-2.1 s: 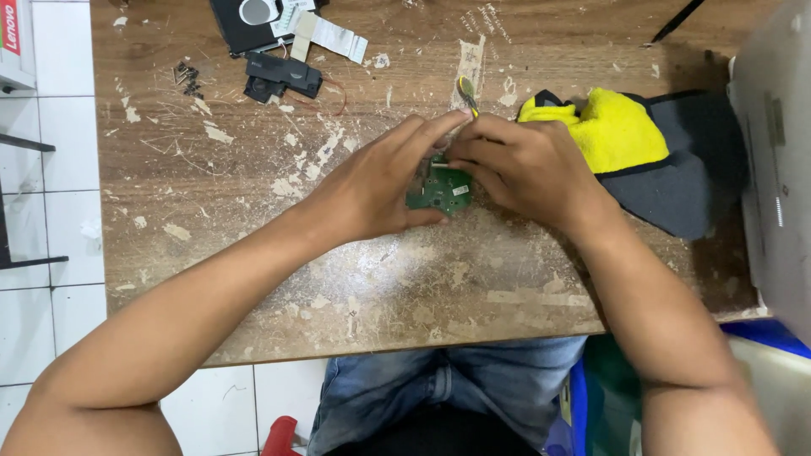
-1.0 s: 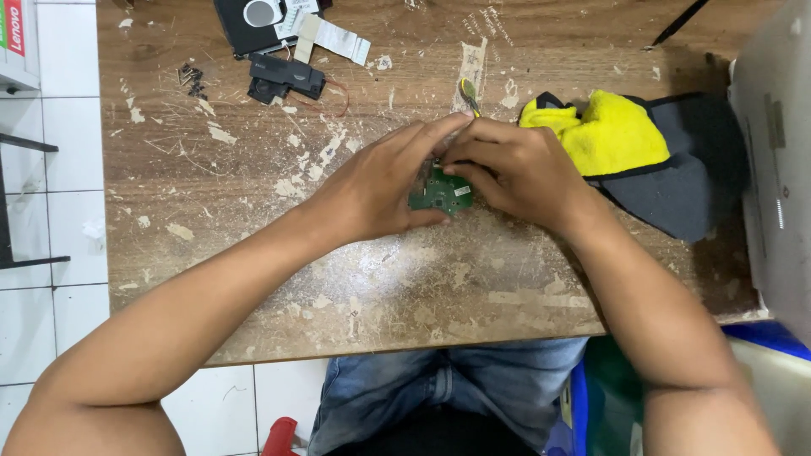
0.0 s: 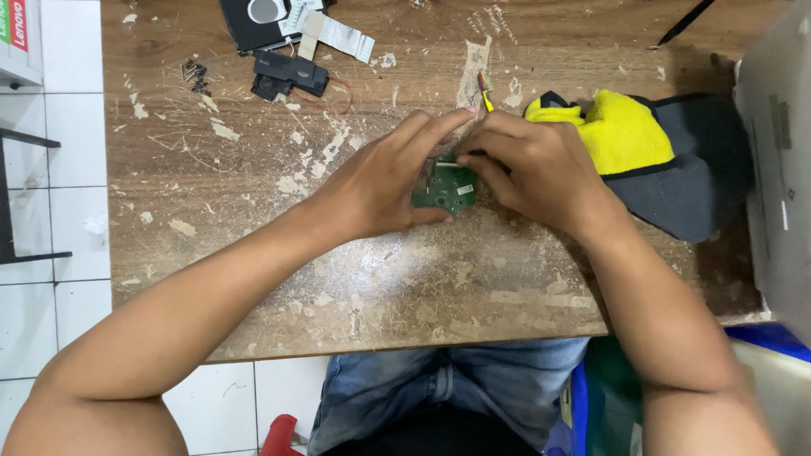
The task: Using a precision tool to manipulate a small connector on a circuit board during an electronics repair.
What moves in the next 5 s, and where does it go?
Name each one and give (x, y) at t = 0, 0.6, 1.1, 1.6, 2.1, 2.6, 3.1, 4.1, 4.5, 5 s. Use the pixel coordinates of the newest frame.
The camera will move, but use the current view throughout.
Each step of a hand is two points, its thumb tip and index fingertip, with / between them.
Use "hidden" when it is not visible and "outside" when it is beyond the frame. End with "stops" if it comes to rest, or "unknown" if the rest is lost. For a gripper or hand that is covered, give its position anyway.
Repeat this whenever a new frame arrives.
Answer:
right hand: (465, 157)/(466, 159) (453, 162)/(452, 163) (457, 162)/(460, 165) (444, 174)/(443, 176) (439, 173)/(437, 175) (446, 163)/(445, 164) (462, 146)/(461, 147) (446, 166)/(444, 169) (457, 161)/(459, 162) (460, 163)/(461, 164)

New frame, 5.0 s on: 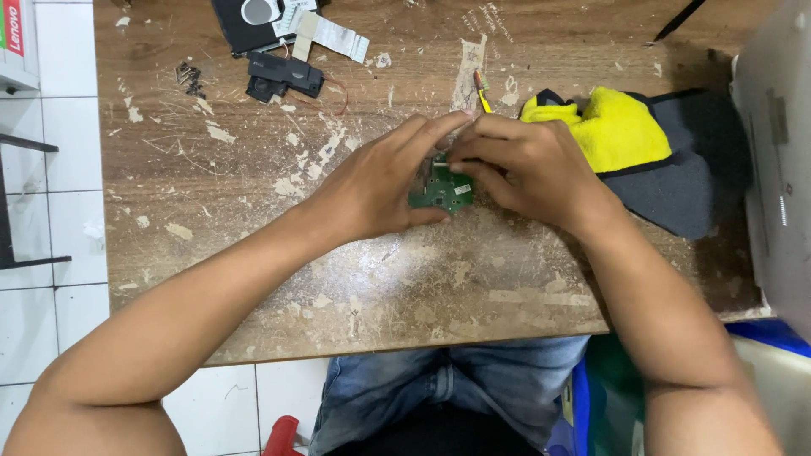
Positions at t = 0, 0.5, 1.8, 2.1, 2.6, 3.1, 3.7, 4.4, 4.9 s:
right hand: (456, 163)/(457, 164) (459, 158)/(457, 158) (450, 177)/(454, 178) (455, 182)/(456, 183) (466, 179)/(468, 176) (453, 174)/(454, 175) (449, 188)/(450, 186) (460, 157)/(458, 156) (445, 162)/(442, 166)

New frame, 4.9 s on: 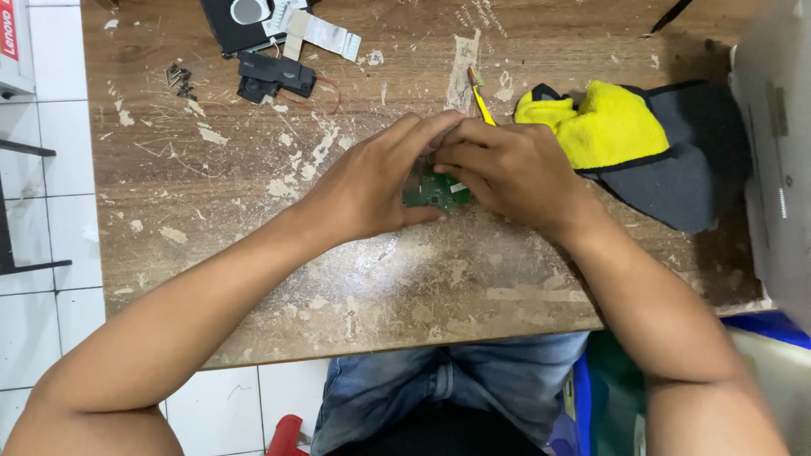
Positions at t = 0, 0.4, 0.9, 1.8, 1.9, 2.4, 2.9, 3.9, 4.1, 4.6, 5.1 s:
right hand: (441, 160)/(438, 164) (433, 171)/(431, 175) (437, 166)/(433, 168) (444, 170)/(446, 171) (446, 157)/(445, 162) (445, 156)/(444, 159) (455, 157)/(455, 160) (460, 139)/(462, 140) (461, 142)/(468, 140) (467, 140)/(465, 137) (458, 158)/(456, 154)

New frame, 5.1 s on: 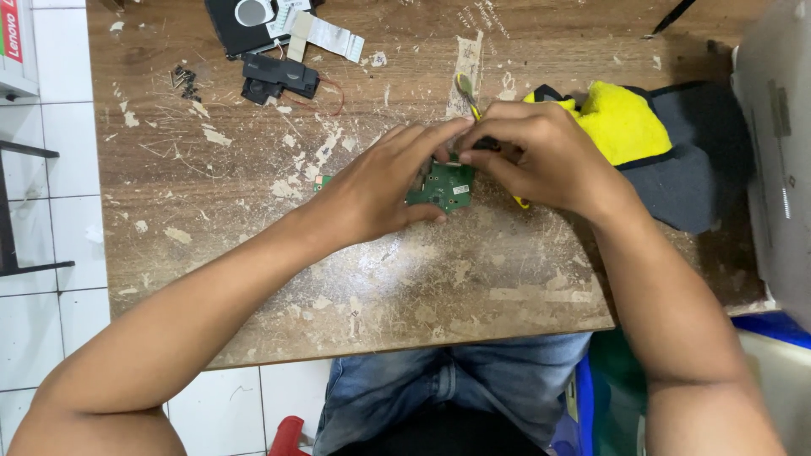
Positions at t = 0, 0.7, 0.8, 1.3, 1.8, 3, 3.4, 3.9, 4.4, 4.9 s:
left hand: (437, 223)/(465, 123) (439, 211)/(487, 140) (440, 214)/(486, 150) (442, 217)/(481, 133) (453, 226)/(444, 178) (454, 226)/(442, 177) stops

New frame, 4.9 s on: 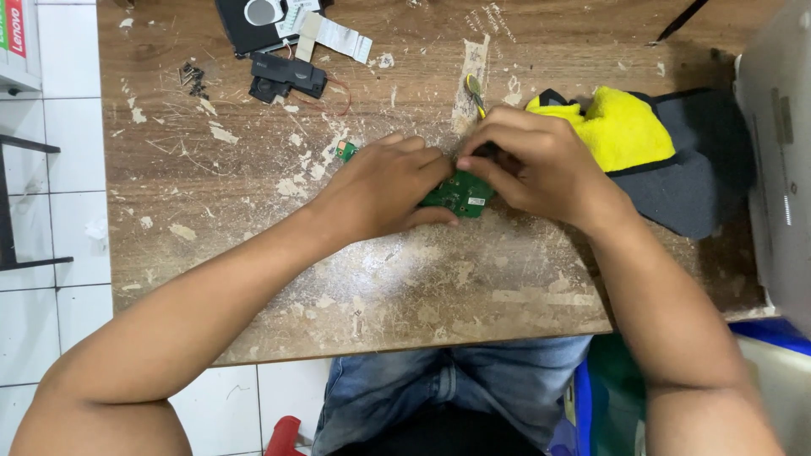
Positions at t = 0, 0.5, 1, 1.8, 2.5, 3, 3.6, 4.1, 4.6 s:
small black tool: (488, 149) (493, 145) (498, 146) (502, 134) (506, 131) (501, 136) (497, 135) (492, 143) (492, 142)
left hand: (456, 227)/(440, 179) (456, 227)/(443, 177) (455, 226)/(443, 177) (452, 223)/(449, 166) (456, 224)/(466, 161) (453, 223)/(462, 163) (452, 224)/(462, 167) (455, 222)/(471, 175) (457, 222)/(472, 178)
right hand: (458, 158)/(461, 158) (465, 149)/(464, 151) (464, 157)/(466, 159) (478, 151)/(478, 152) (479, 152)/(480, 155) (474, 161)/(474, 161) (466, 147)/(466, 152) stops

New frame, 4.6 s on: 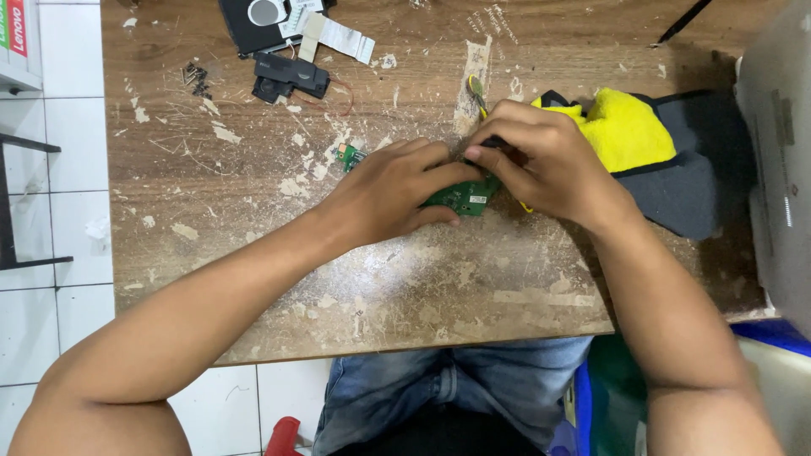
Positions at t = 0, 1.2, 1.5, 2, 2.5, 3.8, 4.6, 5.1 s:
left hand: (459, 222)/(474, 179) (457, 226)/(459, 179) (455, 224)/(456, 181) (453, 225)/(453, 182) stops
right hand: (464, 148)/(464, 154) (478, 142)/(479, 147) (473, 141)/(473, 145) (473, 145)/(475, 150) (483, 150)/(486, 160) (464, 140)/(464, 144) (479, 144)/(484, 146) (468, 134)/(464, 136)

